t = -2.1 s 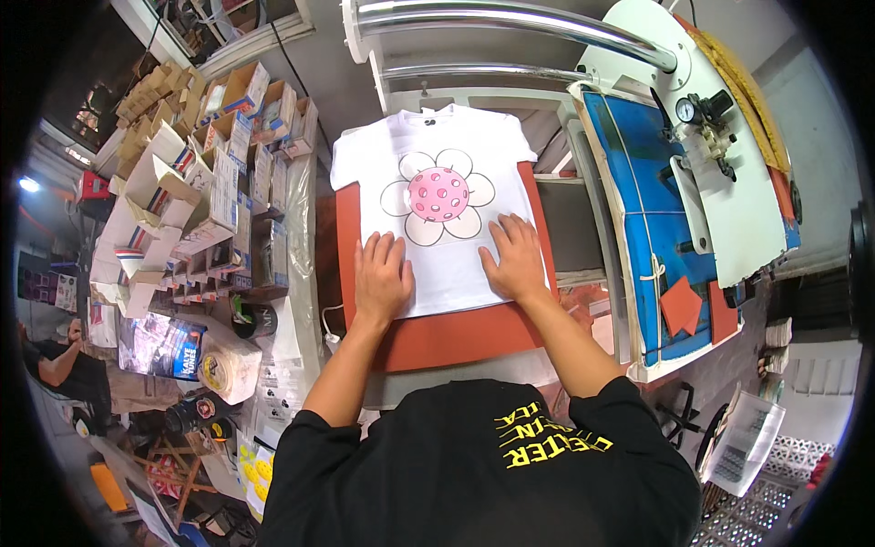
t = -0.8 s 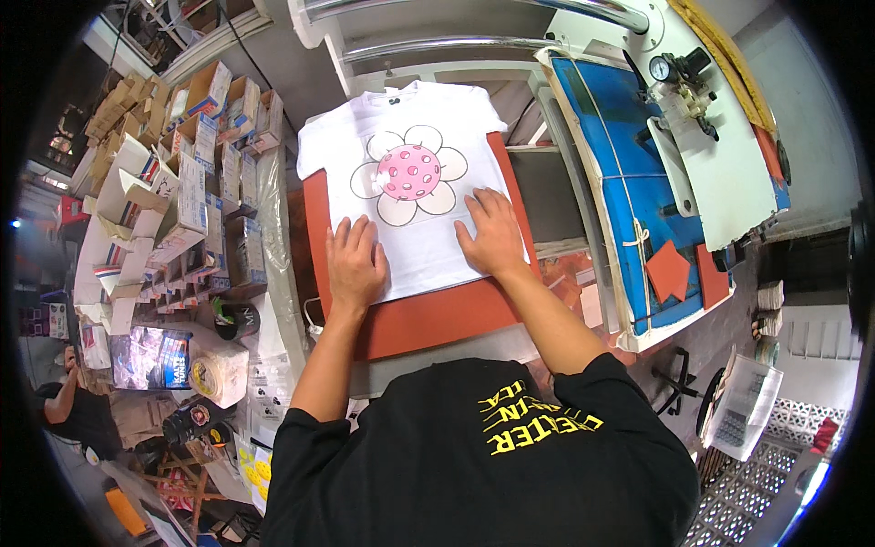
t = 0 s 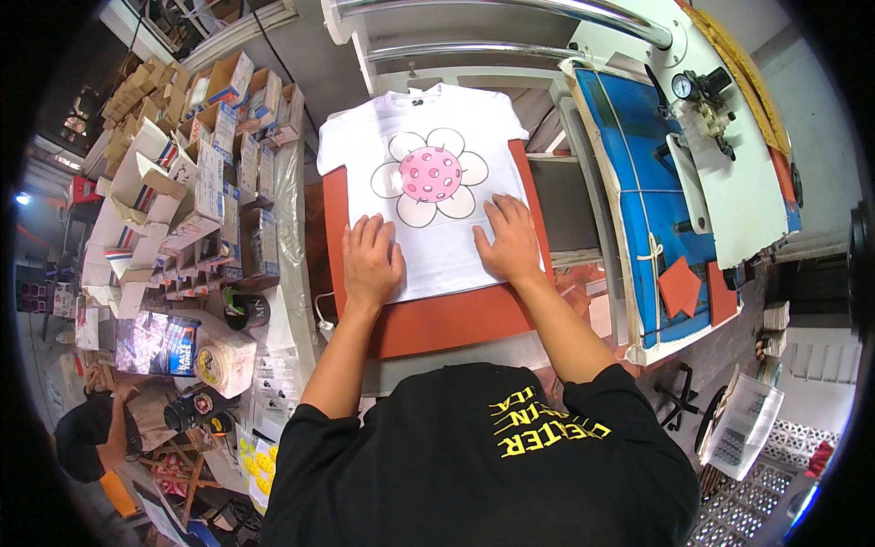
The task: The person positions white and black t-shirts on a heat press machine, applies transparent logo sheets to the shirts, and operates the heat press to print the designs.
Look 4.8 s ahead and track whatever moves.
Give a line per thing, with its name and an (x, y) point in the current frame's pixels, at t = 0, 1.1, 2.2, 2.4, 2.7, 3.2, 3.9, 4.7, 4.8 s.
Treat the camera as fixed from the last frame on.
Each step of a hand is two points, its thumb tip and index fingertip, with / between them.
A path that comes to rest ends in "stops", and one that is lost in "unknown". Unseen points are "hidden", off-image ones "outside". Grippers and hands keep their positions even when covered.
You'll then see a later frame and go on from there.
right hand: (478, 229)/(490, 203) (479, 229)/(490, 204) (509, 132)/(518, 136) (508, 124)/(516, 124) (504, 128)/(515, 114) (480, 229)/(490, 202) stops

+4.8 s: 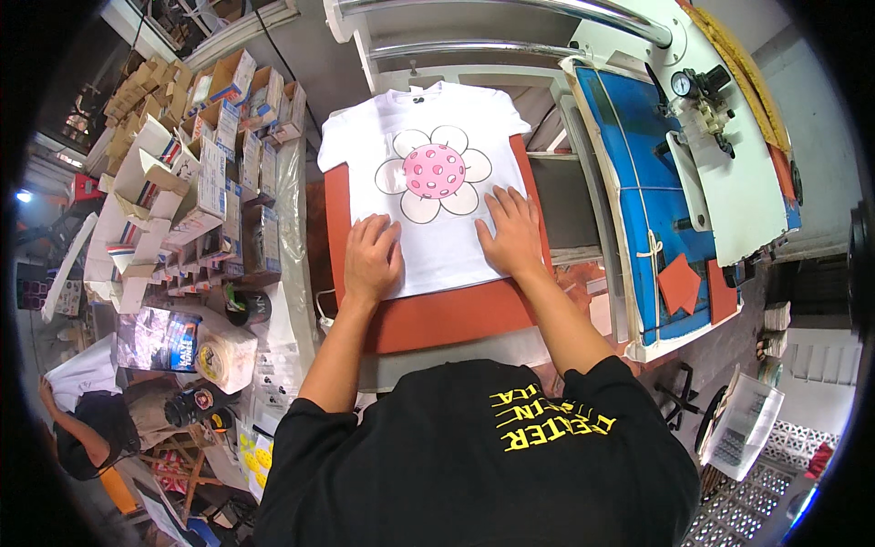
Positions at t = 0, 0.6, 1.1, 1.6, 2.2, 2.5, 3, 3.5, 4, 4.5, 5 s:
heat press head with blue platen: (689, 182) (689, 182) (689, 182) (689, 182) (689, 182) (686, 177) (652, 181) (524, 205) (461, 312) stops
left hand: (394, 246)/(395, 226) (394, 245)/(395, 227) (393, 245)/(395, 227) (393, 245)/(395, 226) (393, 245)/(394, 227) (394, 243)/(395, 225) (391, 237)/(393, 220) (324, 273)/(322, 264) (362, 440)/(361, 435) (488, 531)/(485, 530) (537, 546)/outside

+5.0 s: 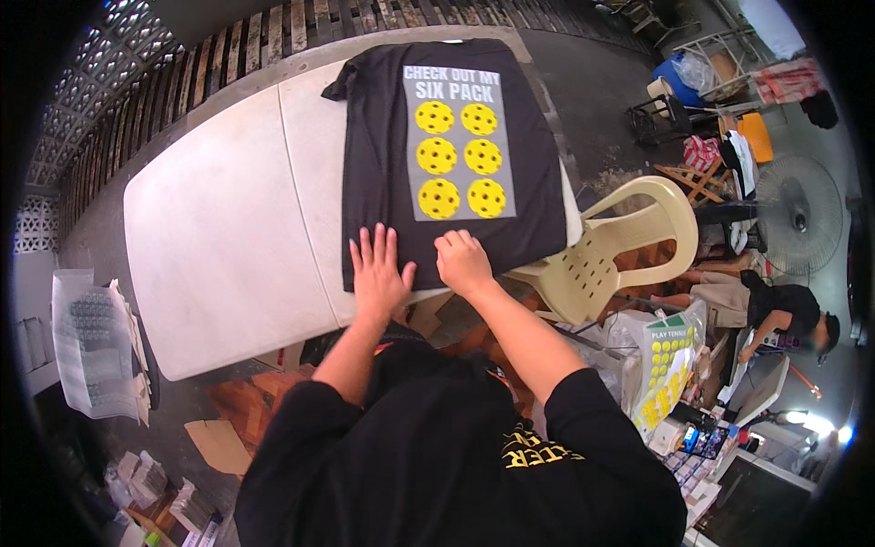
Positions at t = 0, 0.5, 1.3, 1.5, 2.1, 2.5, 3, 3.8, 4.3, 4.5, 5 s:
black t-shirt with six pack print: (454, 167) (454, 167) (450, 176) (427, 164) (447, 159) (572, 301) (502, 420) outside (420, 505) stops
clear transfer film: (459, 142) (453, 130) (667, 253) (616, 351) (562, 431) (580, 401) hidden hidden hidden hidden hidden
left hand: (410, 262)/(391, 228) (411, 273)/(390, 236) (402, 142)/(397, 129) (388, 105)/(383, 94) (483, 111)/(469, 87) (567, 359)/(564, 335) (563, 445)/(577, 444) outside outside outside outside
right hand: (438, 254)/(441, 248) (499, 146)/(498, 135) (670, 334)/(673, 331) (567, 416)/(570, 412) (505, 461)/(505, 458) (571, 405)/(569, 407) (493, 490)/(499, 483) outside outside outside outside

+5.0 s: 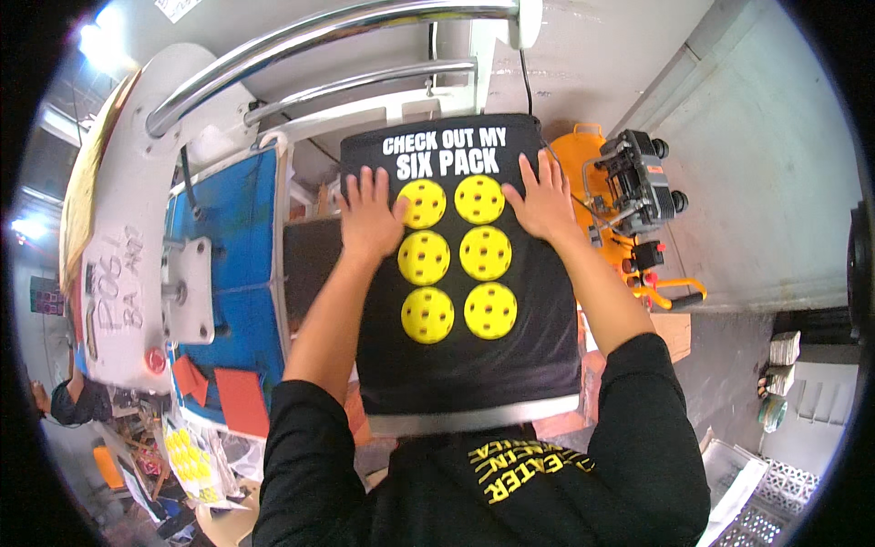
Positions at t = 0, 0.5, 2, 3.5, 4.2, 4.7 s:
white t-shirt with pink flower print: hidden hidden hidden (237, 245) (206, 254) outside
heat press head with blue platen: (178, 280) (178, 280) (178, 280) (374, 252) (266, 329) (266, 329)
black t-shirt with six pack print: (458, 260) (469, 251) (287, 315) stops
left hand: (406, 203)/(382, 174) (380, 372)/(370, 369) (185, 349)/(174, 354) (206, 310)/(202, 309) (156, 314)/(165, 306) outside
right hand: (510, 191)/(528, 158) (583, 346)/(587, 348) (493, 415)/(493, 406) (544, 310)/(611, 296) (237, 284)/(237, 277) outside

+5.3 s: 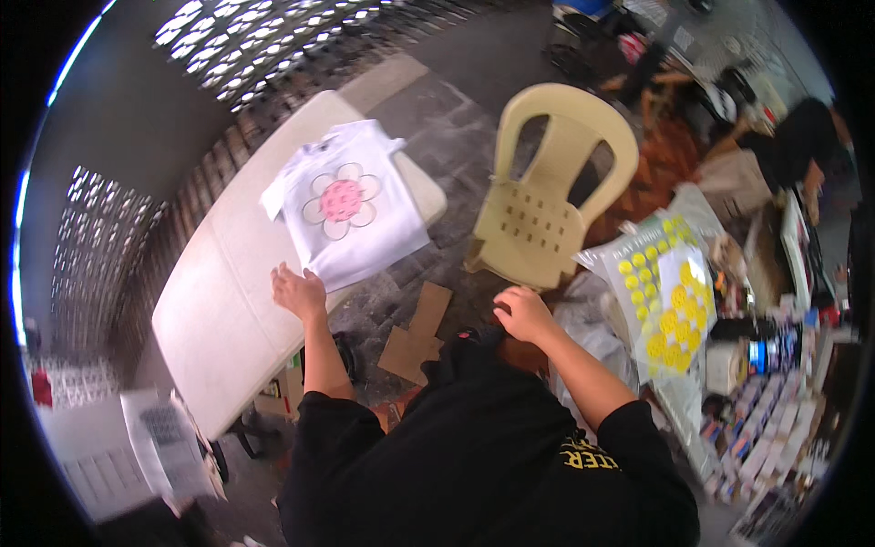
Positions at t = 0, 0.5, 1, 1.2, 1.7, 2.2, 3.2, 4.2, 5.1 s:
transfer sheet with large yellow balls: (681, 317) (681, 317) (679, 304) (662, 281) (627, 241) (692, 287) hidden hidden hidden
plain white t-shirt: (677, 287) (677, 287) (677, 287) (677, 287) (672, 291) (724, 437) (494, 510) (608, 515) (629, 512)
left hand: (302, 270)/(278, 264) (560, 247)/(563, 239) (650, 270)/(640, 270) (624, 242)/(623, 236) (567, 218)/(567, 215) (667, 298)/(670, 280) (526, 501)/(528, 506) (663, 463)/(664, 469) (653, 474)/(657, 465)
right hand: (488, 312)/(488, 303) (549, 401)/(552, 399) (568, 418)/(569, 416) (612, 397)/(610, 396) (671, 328)/(667, 333) (683, 480)/(693, 470) (451, 512)/(450, 509) outside/(537, 546) (572, 541)/(565, 546)

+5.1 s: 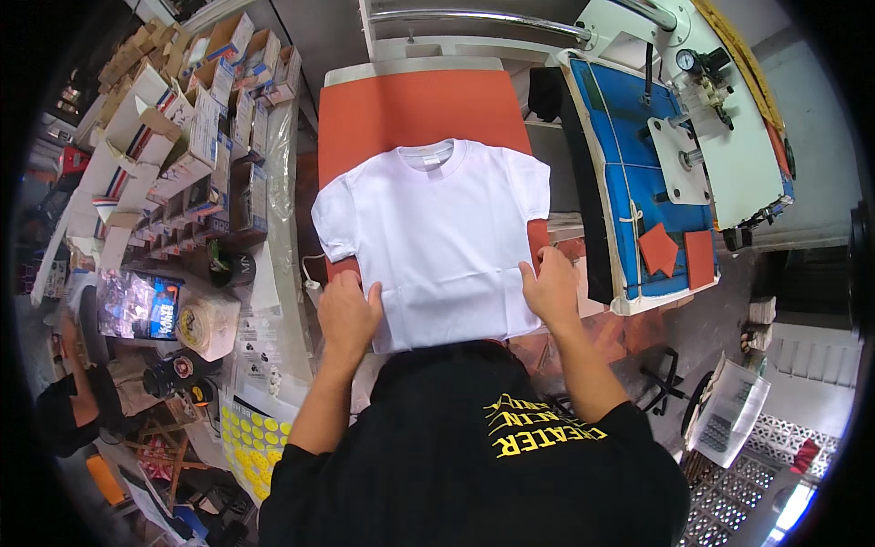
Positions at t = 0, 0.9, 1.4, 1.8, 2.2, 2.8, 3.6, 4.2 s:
plain white t-shirt: (437, 246) (438, 257) (438, 257) (432, 257) (433, 255) (434, 252) (429, 262) (424, 250)
small red silicone pad: (656, 249) (671, 236) (406, 239) (409, 127) hidden hidden hidden hidden
left hand: (371, 281)/(359, 286) (319, 275)/(312, 272) (392, 241)/(397, 216) (386, 124)/(389, 112) (406, 166)/(402, 156) (402, 168)/(397, 166) (421, 218)/(409, 173) (288, 339)/(288, 338)
right hand: (527, 263)/(540, 262) (665, 243)/(689, 230) (433, 232)/(442, 229) (442, 182)/(447, 173) (439, 167)/(440, 159) (450, 165)/(447, 163) (424, 223)/(425, 191) (405, 200)/(418, 162)

